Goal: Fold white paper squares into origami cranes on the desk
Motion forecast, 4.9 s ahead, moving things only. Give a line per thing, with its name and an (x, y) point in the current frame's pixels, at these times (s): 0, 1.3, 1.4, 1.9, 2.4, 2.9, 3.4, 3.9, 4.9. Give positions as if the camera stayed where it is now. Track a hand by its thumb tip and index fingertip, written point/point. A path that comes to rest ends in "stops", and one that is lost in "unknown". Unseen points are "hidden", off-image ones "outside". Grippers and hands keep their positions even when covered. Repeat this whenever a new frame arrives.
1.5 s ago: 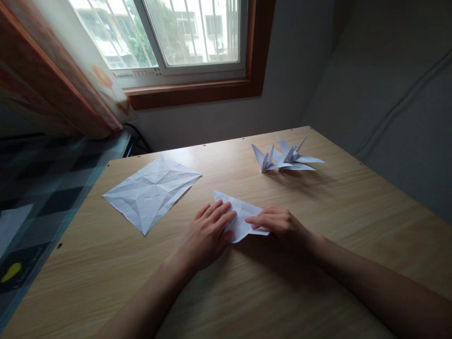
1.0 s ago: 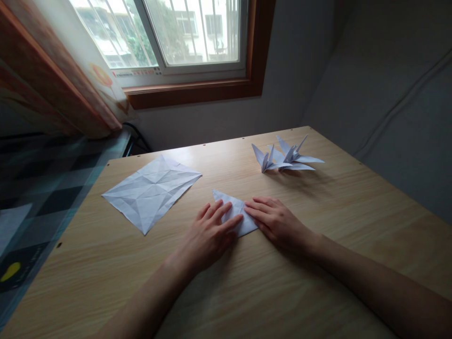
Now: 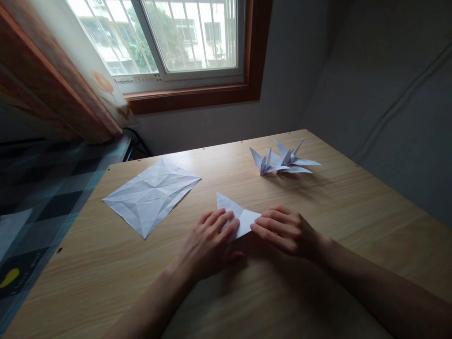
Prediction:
folded white origami paper: (239, 217) (241, 208) (246, 205) (242, 208) (242, 212) (248, 210) (240, 217) (240, 221) (244, 218)
left hand: (241, 248)/(240, 226) (199, 204)/(191, 227) (199, 206)/(199, 214) (259, 240)/(233, 189) (252, 233)/(231, 188) (256, 237)/(242, 193) (218, 220)/(234, 219) (245, 244)/(242, 201) (239, 249)/(230, 209)
right hand: (263, 235)/(251, 235) (245, 212)/(248, 215) (249, 207)/(253, 212) (243, 222)/(241, 214) (245, 221)/(246, 204) (247, 204)/(258, 180) (252, 225)/(241, 216) (242, 239)/(237, 203) (254, 237)/(252, 198)

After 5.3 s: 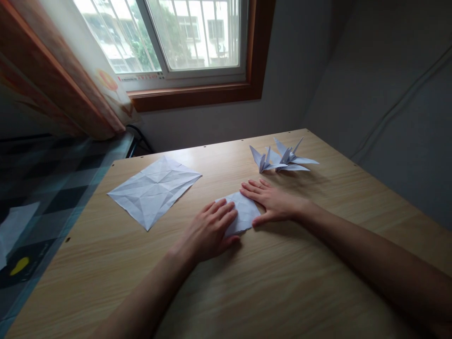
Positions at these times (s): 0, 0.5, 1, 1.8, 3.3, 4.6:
left hand: (239, 238)/(239, 215) (235, 229)/(231, 217) (233, 231)/(230, 222) (232, 223)/(239, 219) (233, 230)/(233, 215) (241, 239)/(238, 213)
right hand: (253, 226)/(241, 191) (248, 222)/(244, 215) (250, 216)/(250, 220) (248, 212)/(244, 214) (257, 209)/(249, 211) (241, 228)/(236, 218)

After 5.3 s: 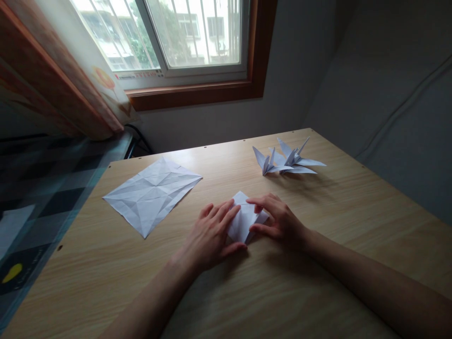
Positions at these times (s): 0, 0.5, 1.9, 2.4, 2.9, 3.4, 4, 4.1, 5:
left hand: (246, 247)/(240, 208) (240, 235)/(233, 212) (227, 221)/(225, 229) (231, 229)/(231, 237) (234, 238)/(238, 243) (238, 242)/(241, 248) (222, 221)/(238, 220) (222, 228)/(233, 223) (231, 217)/(224, 222)
right hand: (249, 231)/(246, 206) (256, 235)/(254, 220) (265, 221)/(263, 220) (240, 249)/(234, 232) (237, 251)/(230, 238) (237, 262)/(235, 245) (244, 229)/(244, 229) (246, 227)/(246, 228) (252, 228)/(249, 228)

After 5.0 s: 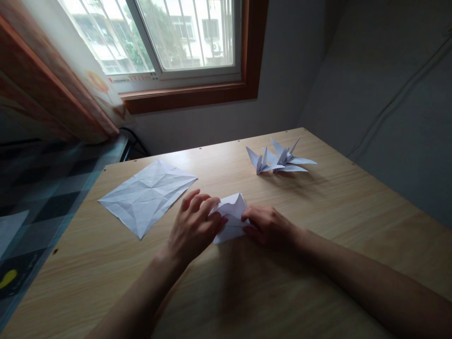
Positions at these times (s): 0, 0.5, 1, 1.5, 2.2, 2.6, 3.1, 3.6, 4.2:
folded white origami paper: (231, 218) (229, 214) (228, 217) (226, 218) (227, 220) (227, 219) (231, 207) (237, 202) (238, 203)
left hand: (225, 216)/(218, 221) (222, 211)/(211, 187) (221, 210)/(223, 206) (217, 207)/(217, 209) (221, 212)/(221, 217) (219, 209)/(218, 214) (226, 230)/(229, 228) (239, 233)/(239, 214) (241, 236)/(239, 214)
right hand: (246, 226)/(243, 226) (243, 230)/(243, 234) (241, 235)/(242, 236) (241, 236)/(241, 238) (241, 237)/(241, 238) (240, 236)/(240, 238) (237, 239)/(233, 224) (250, 222)/(234, 214) (256, 201)/(242, 195)

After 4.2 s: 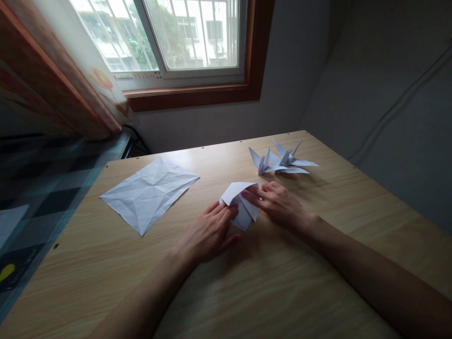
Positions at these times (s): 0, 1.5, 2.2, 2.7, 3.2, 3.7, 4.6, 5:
folded white origami paper: (239, 202) (235, 206) (239, 206) (238, 204) (238, 207) (234, 214) stops
left hand: (242, 236)/(240, 214) (230, 226)/(235, 223) (229, 226)/(239, 220) (230, 226)/(239, 221) (231, 228)/(240, 221) (223, 215)/(229, 195) (240, 244)/(230, 204) (240, 244)/(230, 198)
right hand: (257, 201)/(243, 195) (243, 206)/(242, 209) (255, 198)/(252, 196) (244, 197)/(246, 181) (238, 186)/(237, 189) (243, 203)/(237, 203) (238, 225)/(245, 197) (239, 217)/(242, 188)

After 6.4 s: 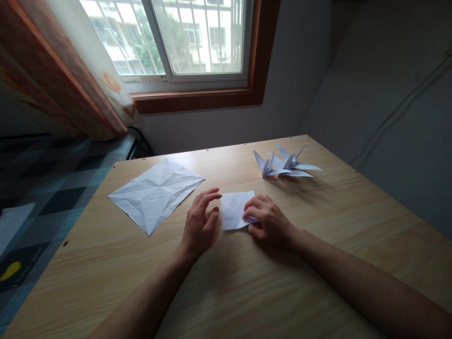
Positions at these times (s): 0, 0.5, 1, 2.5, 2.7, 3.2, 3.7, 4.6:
left hand: (216, 207)/(221, 198) (236, 225)/(233, 202) (238, 227)/(228, 197) (238, 229)/(226, 191) (240, 228)/(228, 187) (241, 228)/(228, 187) (234, 217)/(227, 188) (222, 210)/(222, 192)
right hand: (249, 222)/(245, 221) (248, 222)/(245, 198) (255, 227)/(251, 193) (240, 238)/(237, 225) (244, 237)/(236, 225) (244, 240)/(229, 224) (246, 227)/(242, 220) (246, 227)/(241, 229)

